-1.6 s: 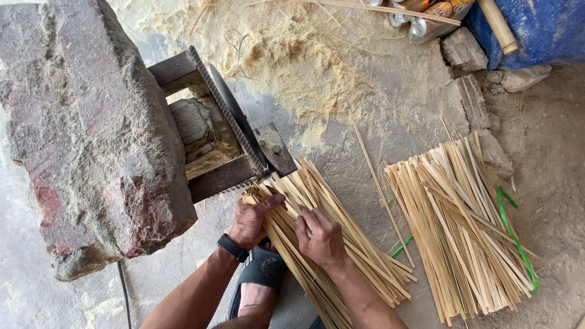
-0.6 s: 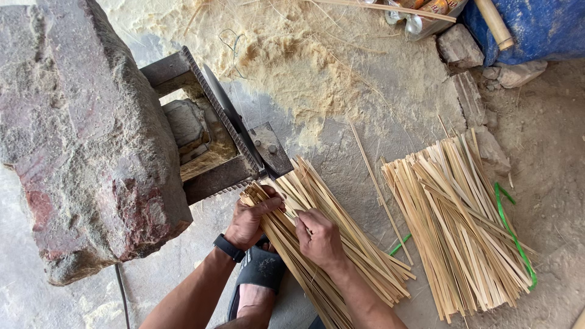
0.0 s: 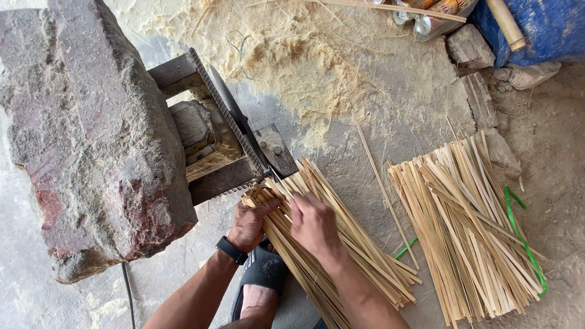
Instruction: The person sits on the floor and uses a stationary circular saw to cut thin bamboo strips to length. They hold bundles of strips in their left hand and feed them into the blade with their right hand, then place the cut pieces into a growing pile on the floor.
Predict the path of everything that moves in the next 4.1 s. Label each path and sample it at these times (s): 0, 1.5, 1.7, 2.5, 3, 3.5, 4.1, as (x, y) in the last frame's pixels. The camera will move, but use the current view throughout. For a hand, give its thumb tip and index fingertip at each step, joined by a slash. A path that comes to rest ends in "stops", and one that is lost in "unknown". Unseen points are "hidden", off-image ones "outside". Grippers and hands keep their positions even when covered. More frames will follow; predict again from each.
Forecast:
thin bamboo strip: hidden (323, 236) (313, 229) hidden hidden hidden hidden
thin bamboo strip: hidden hidden hidden (327, 242) (362, 232) stops
thin bamboo strip: hidden hidden hidden hidden (326, 239) (309, 227) hidden
right hand: (293, 199)/(293, 197) (305, 214)/(304, 204) (293, 199)/(290, 200) (307, 222)/(307, 210) (304, 209)/(305, 202) (284, 190)/(285, 190) (308, 221)/(304, 217)

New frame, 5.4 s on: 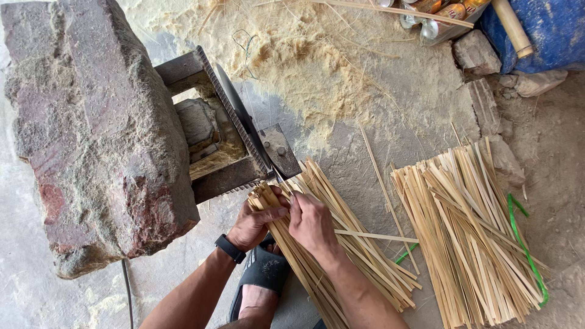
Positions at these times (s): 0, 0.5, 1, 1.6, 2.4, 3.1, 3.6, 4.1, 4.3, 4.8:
thin bamboo strip: hidden hidden hidden hidden hidden hidden hidden hidden (326, 247) (320, 232)
right hand: (295, 199)/(294, 202) (310, 225)/(317, 212) (306, 210)/(307, 213) (305, 213)/(308, 208) (307, 213)/(307, 213) (301, 204)/(301, 207) (298, 201)/(298, 201) (303, 218)/(311, 208) (304, 219)/(302, 211) (297, 203)/(296, 201)

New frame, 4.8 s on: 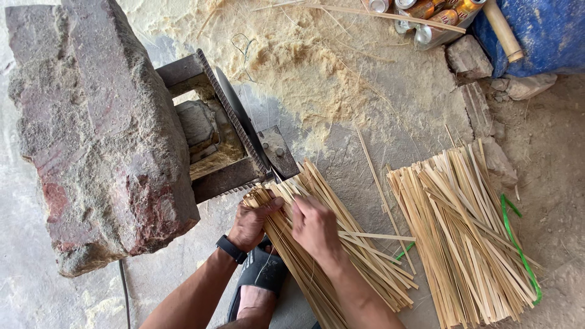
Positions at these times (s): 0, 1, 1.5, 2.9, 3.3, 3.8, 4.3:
thin bamboo strip: (318, 232) (362, 239) stops
thin bamboo strip: hidden hidden hidden (311, 228) (321, 237) hidden hidden
right hand: (295, 203)/(295, 201) (283, 190)/(283, 193) (304, 221)/(302, 218) (286, 192)/(286, 188) (308, 223)/(312, 213) (298, 206)/(297, 207) (299, 204)/(300, 204)

